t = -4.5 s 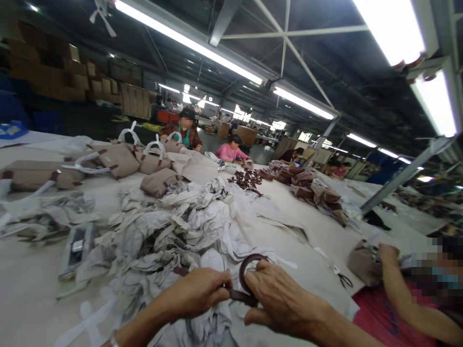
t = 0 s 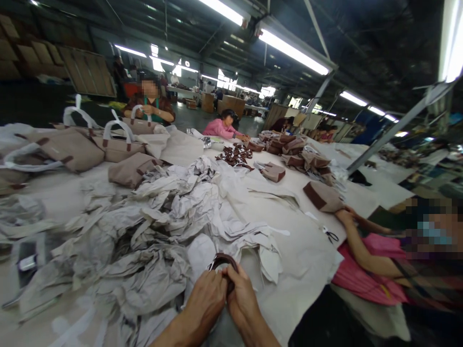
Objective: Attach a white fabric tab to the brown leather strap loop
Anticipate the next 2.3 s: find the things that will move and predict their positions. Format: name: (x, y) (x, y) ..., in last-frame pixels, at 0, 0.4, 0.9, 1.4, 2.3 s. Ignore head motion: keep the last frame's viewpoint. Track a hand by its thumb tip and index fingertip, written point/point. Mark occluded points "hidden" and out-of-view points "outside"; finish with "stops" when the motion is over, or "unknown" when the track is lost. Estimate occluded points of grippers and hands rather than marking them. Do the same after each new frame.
coiled brown leather strap: (224, 271) (229, 276) (228, 271) (229, 283) (229, 339)
left hand: (217, 285)/(226, 283) (219, 299)/(225, 285) (215, 300)/(228, 284) (220, 311)/(223, 307) outside
right hand: (227, 266)/(227, 261) (237, 266)/(235, 268) (236, 262)/(233, 264) (230, 267)/(225, 263) (227, 335)/(228, 333)

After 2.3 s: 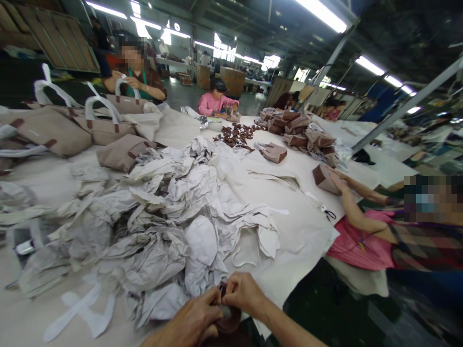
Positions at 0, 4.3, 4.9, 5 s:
coiled brown leather strap: (227, 308) (195, 272) (188, 258) (189, 255)
left hand: (214, 333)/(223, 331) (200, 277)/(198, 277) (187, 277)/(195, 269) (187, 275)/(195, 268)
right hand: (224, 304)/(226, 303) (209, 275)/(215, 251) (190, 278)/(201, 281) (190, 277)/(201, 279)

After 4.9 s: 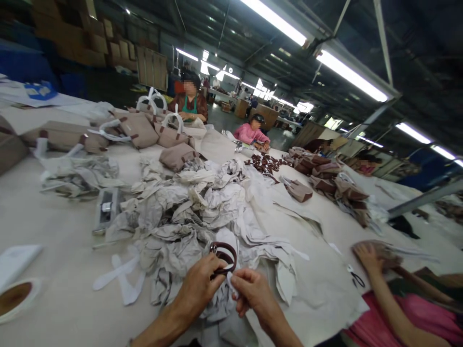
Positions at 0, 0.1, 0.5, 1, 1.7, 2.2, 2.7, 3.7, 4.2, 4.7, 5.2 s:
coiled brown leather strap: (224, 258) (224, 256) (223, 251) (224, 258) (221, 277) (220, 274) (230, 286) (229, 295) (242, 290) (255, 285) (291, 269)
white fabric strip: (229, 277) (229, 273) (230, 268) (230, 273) (226, 297) (222, 298) (234, 290) (229, 271) (241, 261) (254, 252) (288, 249)
left hand: (221, 274)/(228, 271) (221, 273)/(228, 270) (217, 274)/(226, 272) (221, 279)/(229, 275) (215, 302)/(219, 304) (214, 295)/(218, 300) (227, 293)/(228, 298) (226, 291)/(231, 289) unknown
right hand: (231, 274)/(233, 283) (230, 274)/(232, 282) (227, 274)/(229, 262) (231, 277)/(230, 267) (225, 295)/(225, 295) (223, 293)/(225, 294) (239, 260)/(239, 271) (232, 246)/(234, 255) (231, 269)/(238, 283) (258, 253)/(256, 263) (292, 240)/(286, 248)

